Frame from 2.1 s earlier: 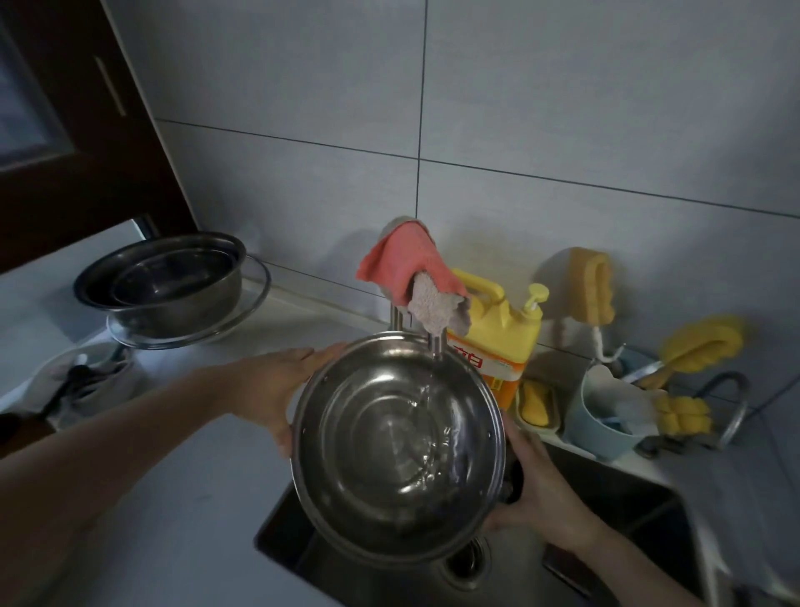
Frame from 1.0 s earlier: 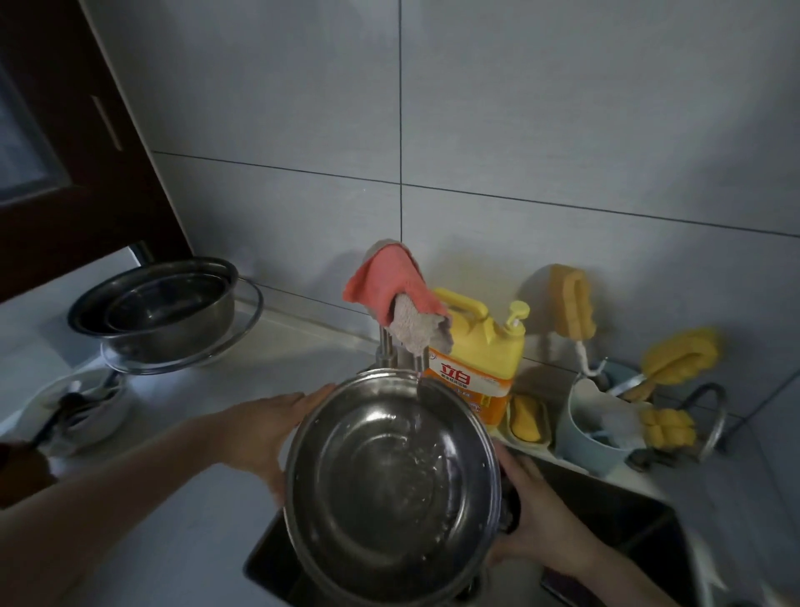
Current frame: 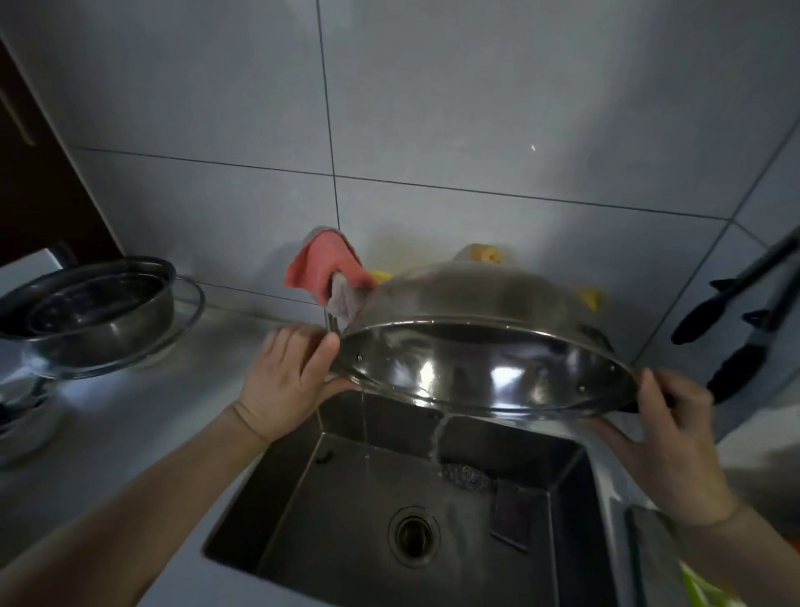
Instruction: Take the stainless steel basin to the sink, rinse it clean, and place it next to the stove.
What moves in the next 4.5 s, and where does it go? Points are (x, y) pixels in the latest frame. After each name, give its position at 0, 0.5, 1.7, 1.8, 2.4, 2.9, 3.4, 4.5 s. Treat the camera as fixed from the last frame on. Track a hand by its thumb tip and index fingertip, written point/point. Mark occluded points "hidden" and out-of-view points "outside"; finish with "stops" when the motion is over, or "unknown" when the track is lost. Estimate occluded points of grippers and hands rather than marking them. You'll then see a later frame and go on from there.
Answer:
stainless steel basin with black handles: (485, 344) (448, 389) (400, 403) (410, 404) (330, 406) (377, 403) (369, 410) (402, 409)
left hand: (360, 371)/(331, 324) (345, 427)/(325, 360) (330, 434)/(315, 384) (338, 438)/(325, 384) (264, 445)/(235, 399) (310, 434)/(284, 389) (302, 441)/(278, 398) (330, 438)/(315, 388)
right hand: (596, 397)/(639, 361) (544, 423)/(572, 373) (465, 415)/(473, 374) (471, 413)/(482, 376) (414, 441)/(407, 362) (450, 452)/(448, 366) (457, 464)/(448, 370) (486, 476)/(478, 374)

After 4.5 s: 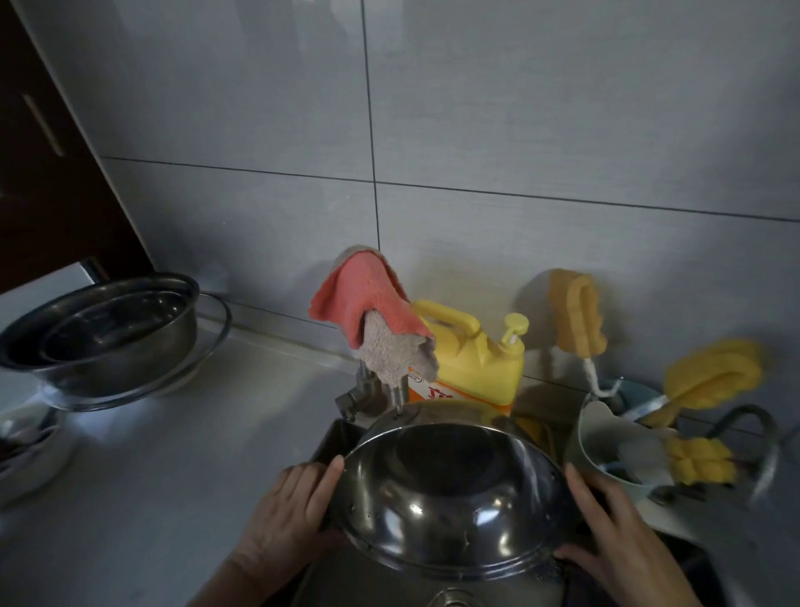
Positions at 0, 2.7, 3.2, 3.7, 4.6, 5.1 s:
stainless steel basin with black handles: (452, 491) (385, 500) (446, 574) (367, 523) (471, 464) (476, 329)
right hand: (570, 600)/(561, 450) (485, 573)/(486, 417) outside/(514, 485) outside/(482, 454) (707, 591)/(784, 536) outside

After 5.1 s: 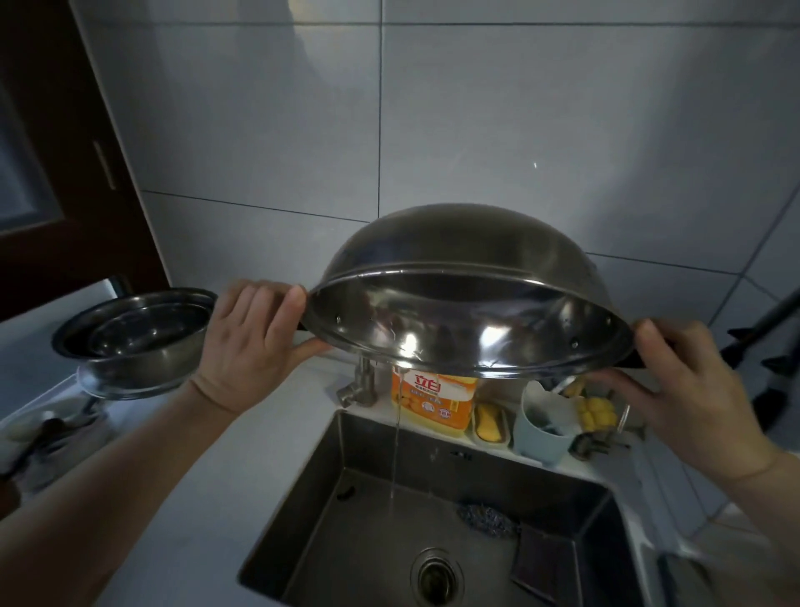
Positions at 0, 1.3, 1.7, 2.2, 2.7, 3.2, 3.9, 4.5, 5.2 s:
stainless steel basin with black handles: (465, 294) (492, 458) (478, 532) (479, 584) (476, 599) stops
left hand: (338, 326)/(289, 284) (398, 511)/(394, 403) (406, 551)/(408, 462) (407, 587)/(422, 501) (398, 600)/(426, 518) (345, 434)/(332, 429) (377, 391)/(385, 397) (401, 600)/(405, 525) outside/(417, 525)
right hand: (599, 358)/(634, 315) (578, 502)/(578, 419) (552, 580)/(548, 488) outside/(545, 537) outside/(538, 548) outside/(536, 549) outside/(536, 551) outside/(539, 553) outside/(536, 551)

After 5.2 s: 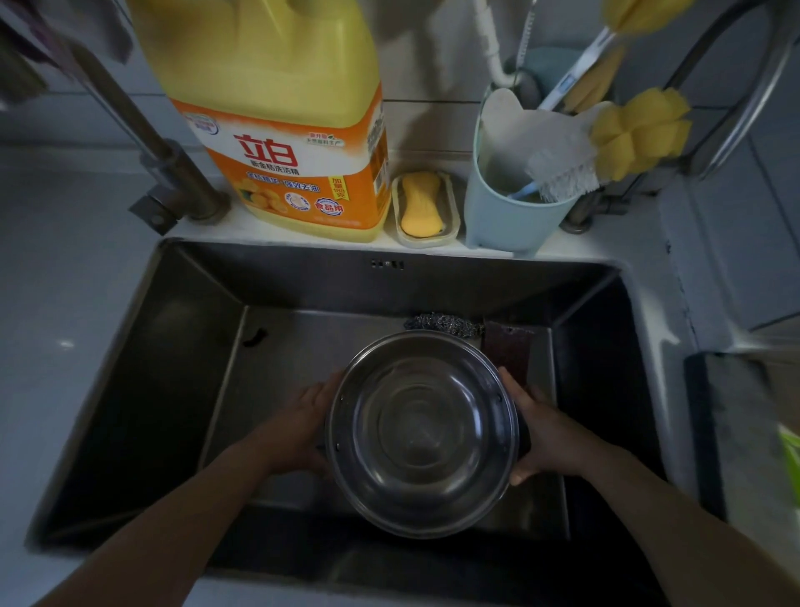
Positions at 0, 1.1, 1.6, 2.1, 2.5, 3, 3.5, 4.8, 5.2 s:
stainless steel basin with black handles: (422, 434) (350, 170) hidden hidden (403, 170) (526, 393) hidden hidden hidden

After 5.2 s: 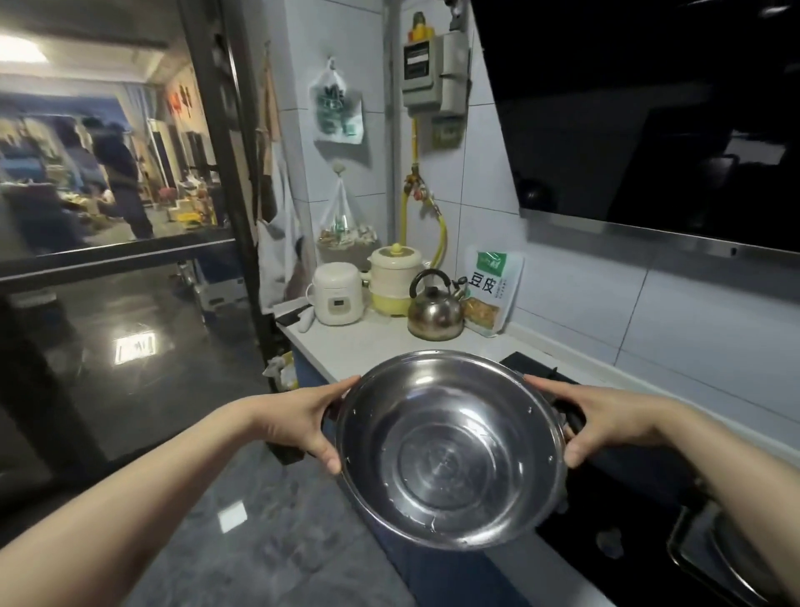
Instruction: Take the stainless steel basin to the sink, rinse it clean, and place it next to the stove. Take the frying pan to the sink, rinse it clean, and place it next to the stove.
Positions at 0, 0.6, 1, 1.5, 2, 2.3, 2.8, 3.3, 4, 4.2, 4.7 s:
stainless steel basin with black handles: (450, 451) (413, 342) (405, 349) (411, 353) (414, 359) (413, 359) (411, 351) (411, 351) hidden hidden hidden
left hand: (341, 473)/(367, 377) (358, 351)/(380, 306) (359, 353)/(385, 316) (364, 356)/(391, 324) (366, 357)/(395, 329) (365, 357)/(393, 330) (392, 338)/(401, 310) (449, 354)/(462, 323) outside outside unknown
right hand: (566, 475)/(517, 379) (470, 358)/(464, 317) (453, 370)/(456, 331) (449, 368)/(463, 338) (460, 379)/(468, 347) (461, 378)/(467, 346) (462, 365)/(491, 336) (562, 429)/(620, 399) unknown

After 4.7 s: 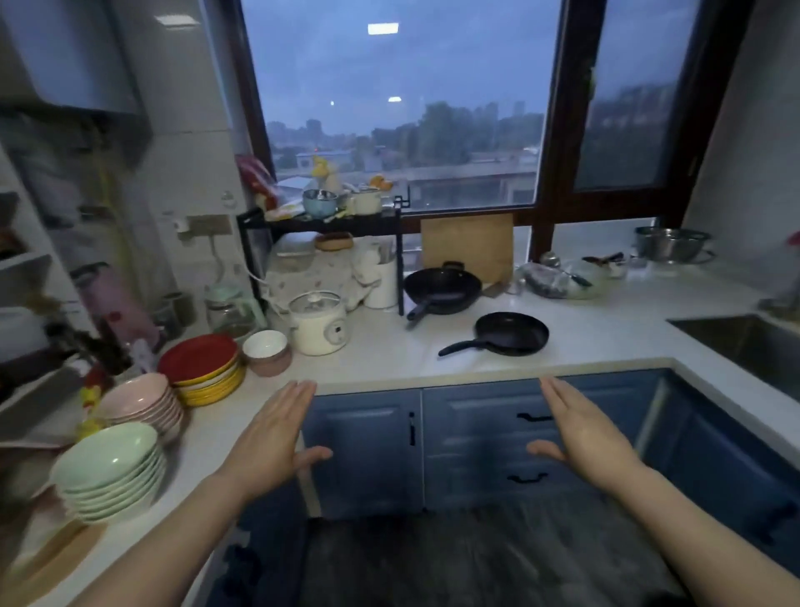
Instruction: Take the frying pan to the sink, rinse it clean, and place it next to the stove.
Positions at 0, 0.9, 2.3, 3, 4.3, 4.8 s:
small black frying pan: (510, 334) (510, 334) (510, 330) (514, 330) (799, 342) (799, 389)
left hand: (332, 448)/(313, 376) (507, 315)/(481, 289) (503, 338)/(480, 313) (507, 337)/(484, 312) (752, 335)/(765, 308) (748, 368)/(782, 346)
right hand: (524, 440)/(546, 370) (589, 322)/(601, 286) (541, 338)/(527, 312) (546, 341)/(532, 314) outside outside

